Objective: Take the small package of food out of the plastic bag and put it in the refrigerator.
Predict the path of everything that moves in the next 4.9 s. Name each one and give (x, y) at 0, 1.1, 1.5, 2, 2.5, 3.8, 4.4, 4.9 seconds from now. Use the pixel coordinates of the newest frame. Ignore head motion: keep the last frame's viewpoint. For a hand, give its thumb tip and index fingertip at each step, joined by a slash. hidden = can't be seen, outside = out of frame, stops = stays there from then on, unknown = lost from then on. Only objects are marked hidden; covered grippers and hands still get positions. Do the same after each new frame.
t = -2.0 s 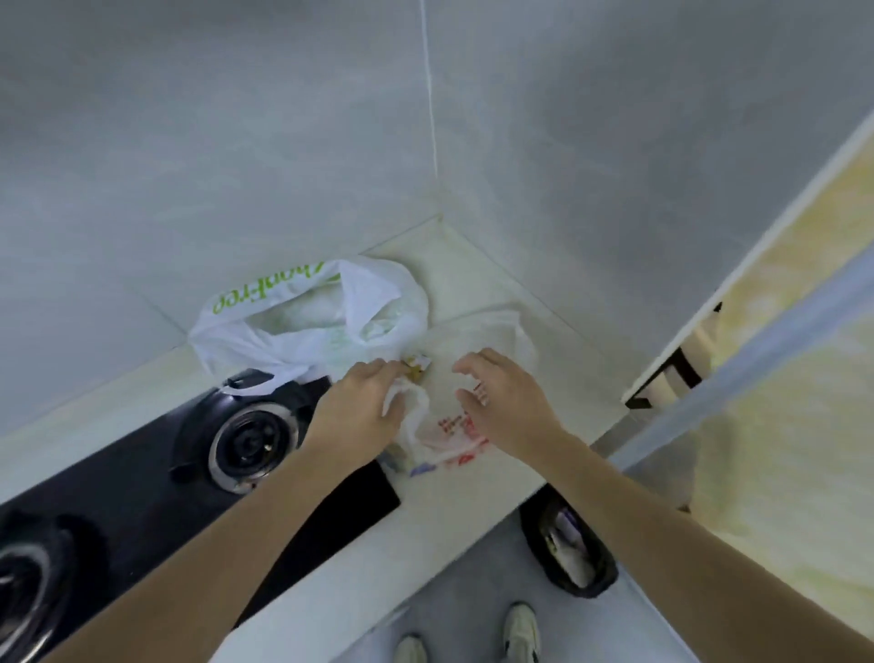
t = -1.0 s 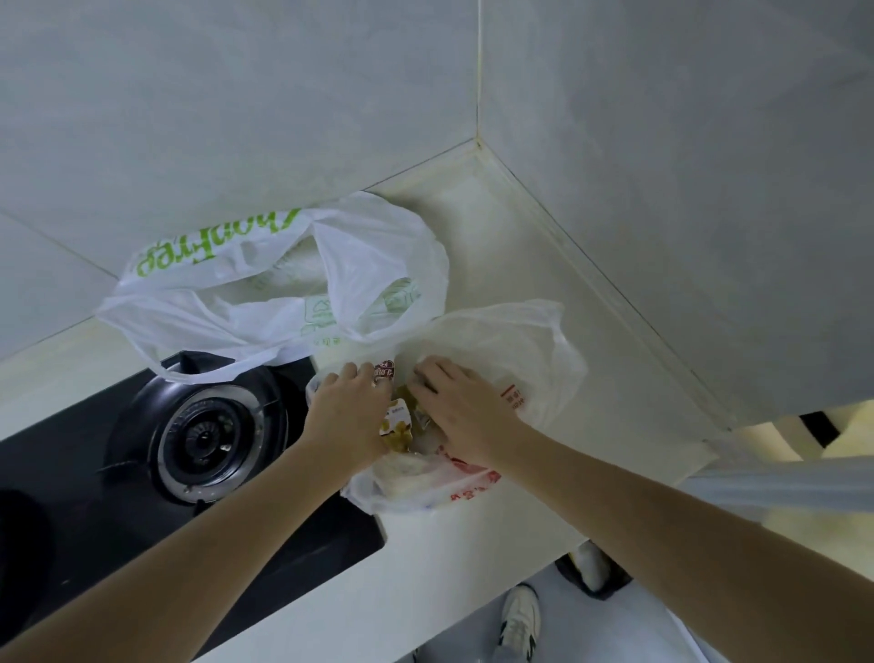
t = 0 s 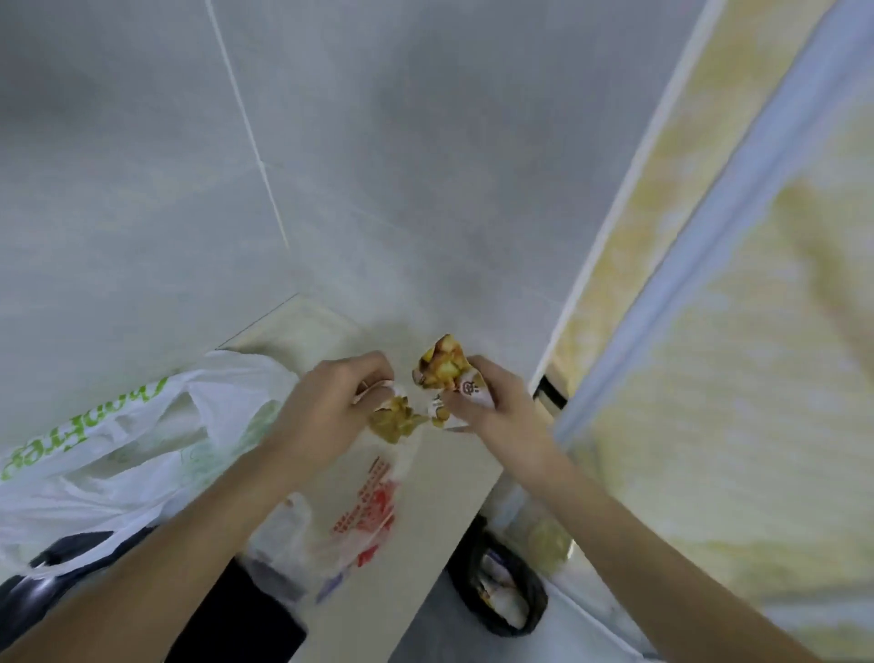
small blue snack packet: hidden hidden hidden hidden hidden hidden (265, 525) (286, 517)
clear plastic bag with red print: (335, 513) hidden hidden hidden hidden (336, 490) (328, 505) (323, 524)

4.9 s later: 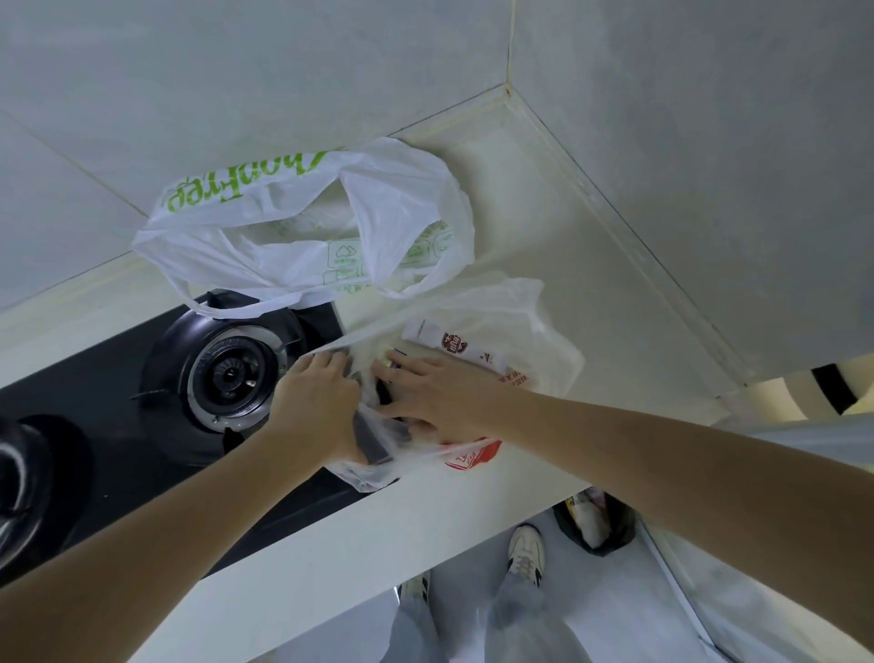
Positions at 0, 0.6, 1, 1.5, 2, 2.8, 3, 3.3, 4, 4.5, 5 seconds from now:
small blue snack packet: (409, 362) (436, 364) (453, 365) (431, 371) (447, 391) hidden hidden hidden hidden hidden hidden
clear plastic bag with red print: (444, 383) (457, 384) (461, 388) (461, 399) (467, 389) (470, 414) stops
left hand: (384, 458)/(355, 389) (387, 449)/(365, 404) (415, 397)/(450, 380) (421, 417)/(437, 380) (439, 391)/(446, 379) unknown
right hand: (411, 424)/(381, 405) (461, 403)/(433, 393) (436, 445)/(440, 405) (456, 442)/(458, 424) (482, 405)/(488, 404) unknown

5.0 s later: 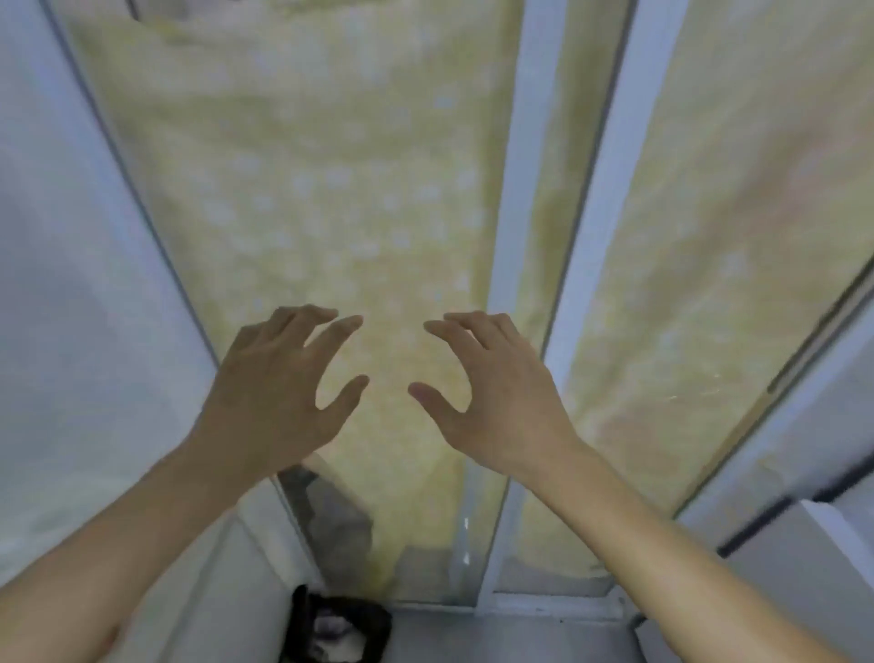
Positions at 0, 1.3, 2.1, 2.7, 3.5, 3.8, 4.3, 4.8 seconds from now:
black stick sachet: hidden outside outside (35, 426) hidden hidden outside hidden
white sachet with brown logo: hidden outside outside (124, 435) hidden hidden hidden hidden
left hand: (365, 376)/(355, 320) outside outside (52, 410)/(26, 413) outside unknown
right hand: (414, 379)/(432, 321) outside outside (102, 407)/(89, 380) unknown

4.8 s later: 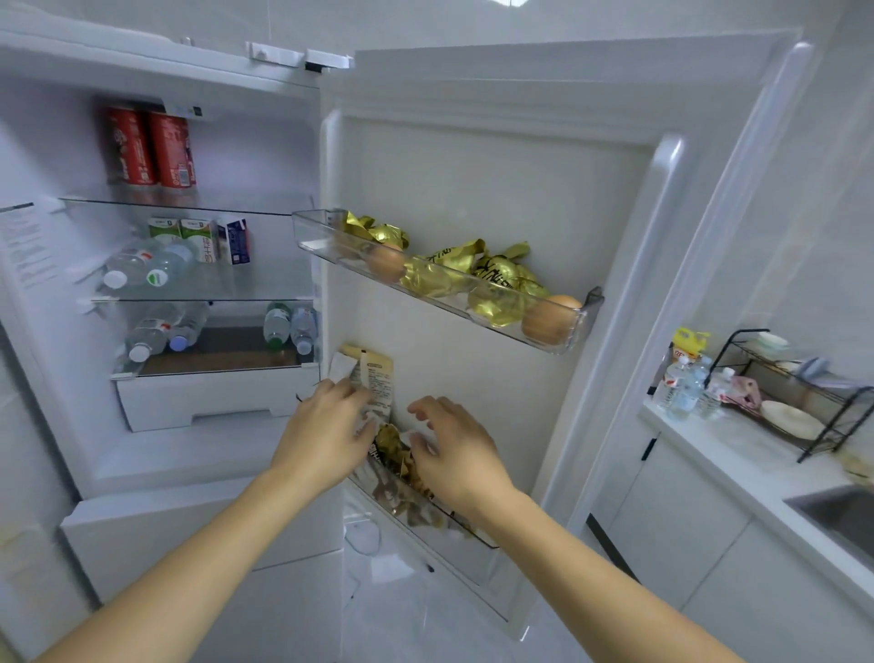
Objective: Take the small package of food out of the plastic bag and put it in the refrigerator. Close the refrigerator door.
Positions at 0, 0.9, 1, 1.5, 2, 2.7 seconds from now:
black stick sachet: (426, 457) (630, 547) (630, 547) (630, 547) hidden hidden
white sachet with brown logo: (472, 468) (785, 593) (785, 593) (785, 593) hidden hidden
white refrigerator door: (498, 328) (498, 328) (503, 357) (472, 368) (309, 408) (186, 299)
left hand: (372, 417)/(372, 397) (771, 274)/(792, 225) (769, 277)/(782, 225) (708, 278)/(660, 244) (362, 264)/(328, 172) outside
right hand: (416, 430)/(409, 408) (697, 342)/(755, 268) (683, 345)/(731, 274) (662, 359)/(676, 296) (313, 423)/(371, 228) outside

